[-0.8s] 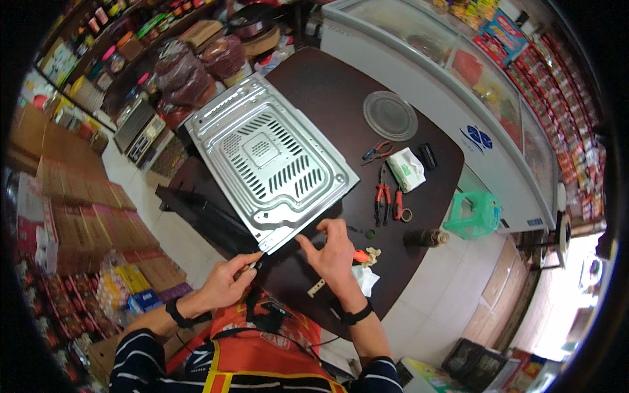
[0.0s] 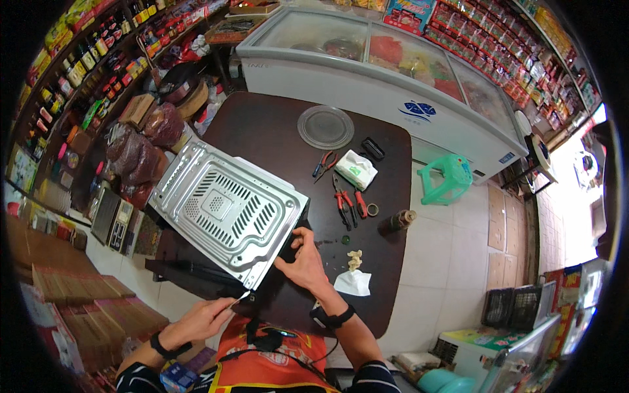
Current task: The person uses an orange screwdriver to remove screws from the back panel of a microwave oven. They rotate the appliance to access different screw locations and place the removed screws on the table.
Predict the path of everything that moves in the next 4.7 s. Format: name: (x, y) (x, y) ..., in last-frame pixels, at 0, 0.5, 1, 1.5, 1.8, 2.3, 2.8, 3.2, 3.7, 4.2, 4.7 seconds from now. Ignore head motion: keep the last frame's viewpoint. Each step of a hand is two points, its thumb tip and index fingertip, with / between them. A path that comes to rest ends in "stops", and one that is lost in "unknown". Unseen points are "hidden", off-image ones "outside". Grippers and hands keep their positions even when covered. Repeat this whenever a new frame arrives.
microwave oven with silver vented panel: (230, 213) (231, 217) (231, 220) (236, 218) (237, 218) (236, 220) (234, 223) (234, 226) (236, 223) (228, 213) (230, 212)
thin flat metal tool: (239, 299) (250, 221) hidden hidden hidden hidden hidden hidden hidden (166, 193) (160, 191)
left hand: (230, 309)/(236, 296) (231, 219)/(247, 209) (271, 199)/(294, 198) (273, 201)/(296, 200) (273, 197)/(293, 200) (280, 200)/(291, 198) (296, 199)/(294, 196) (301, 203)/(303, 200) (302, 182)/(300, 179) (176, 197)/(172, 189) (162, 198)/(159, 192)
right hand: (275, 258)/(297, 232) (276, 262)/(303, 233) (277, 271)/(303, 234) (272, 273)/(296, 237) (272, 271)/(295, 234) (272, 269)/(294, 234) (269, 267)/(294, 229) (268, 263)/(296, 226) (266, 264)/(294, 227) (278, 267)/(301, 224) (294, 245)/(299, 234)

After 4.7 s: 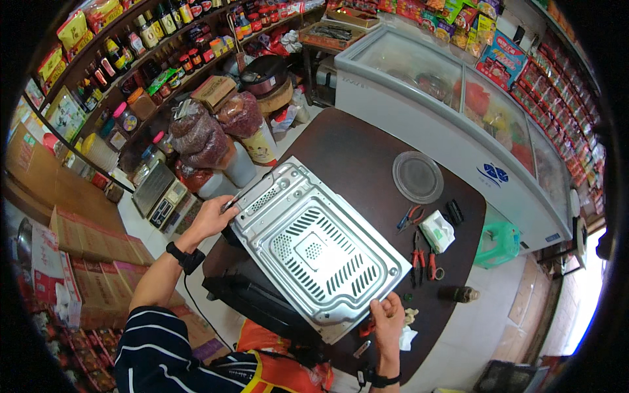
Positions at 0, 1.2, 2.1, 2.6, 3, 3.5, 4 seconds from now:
microwave oven with silver vented panel: (316, 252) (322, 251) (325, 251) (324, 253) (327, 252) (329, 252) (341, 256)
thin flat metal tool: (235, 200) (224, 216) (222, 219) (223, 219) (225, 221) (225, 199) hidden
left hand: (236, 210)/(233, 200) (231, 221)/(233, 217) (229, 220)/(233, 217) (231, 220)/(235, 217) (231, 220)/(235, 218) (216, 221)/(223, 203) (222, 241)/(227, 225)
right hand: (372, 302)/(378, 290) (392, 295)/(392, 293) (394, 290)/(395, 291) (396, 293)/(395, 295) (396, 290)/(396, 294) (399, 287)/(399, 292) (409, 291)/(408, 298)

